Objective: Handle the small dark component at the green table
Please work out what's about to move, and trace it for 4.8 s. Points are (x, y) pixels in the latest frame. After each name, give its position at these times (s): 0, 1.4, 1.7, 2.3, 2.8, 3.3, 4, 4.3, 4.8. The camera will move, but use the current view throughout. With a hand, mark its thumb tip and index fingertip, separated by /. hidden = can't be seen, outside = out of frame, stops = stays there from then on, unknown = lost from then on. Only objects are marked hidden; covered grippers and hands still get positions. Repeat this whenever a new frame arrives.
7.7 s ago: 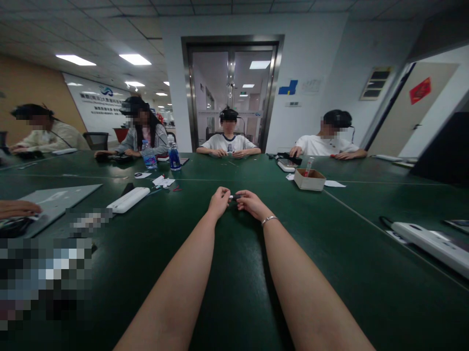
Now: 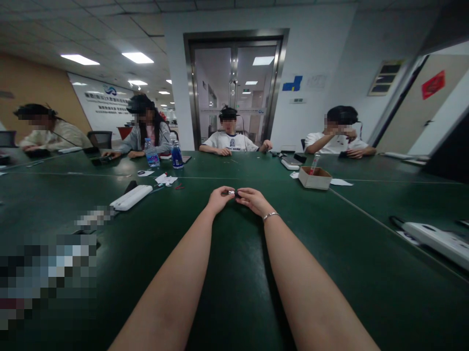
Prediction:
left hand: (234, 195)/(234, 190) (232, 188)/(229, 198) (233, 193)/(231, 192) (233, 190)/(231, 195) (233, 194)/(231, 188) stops

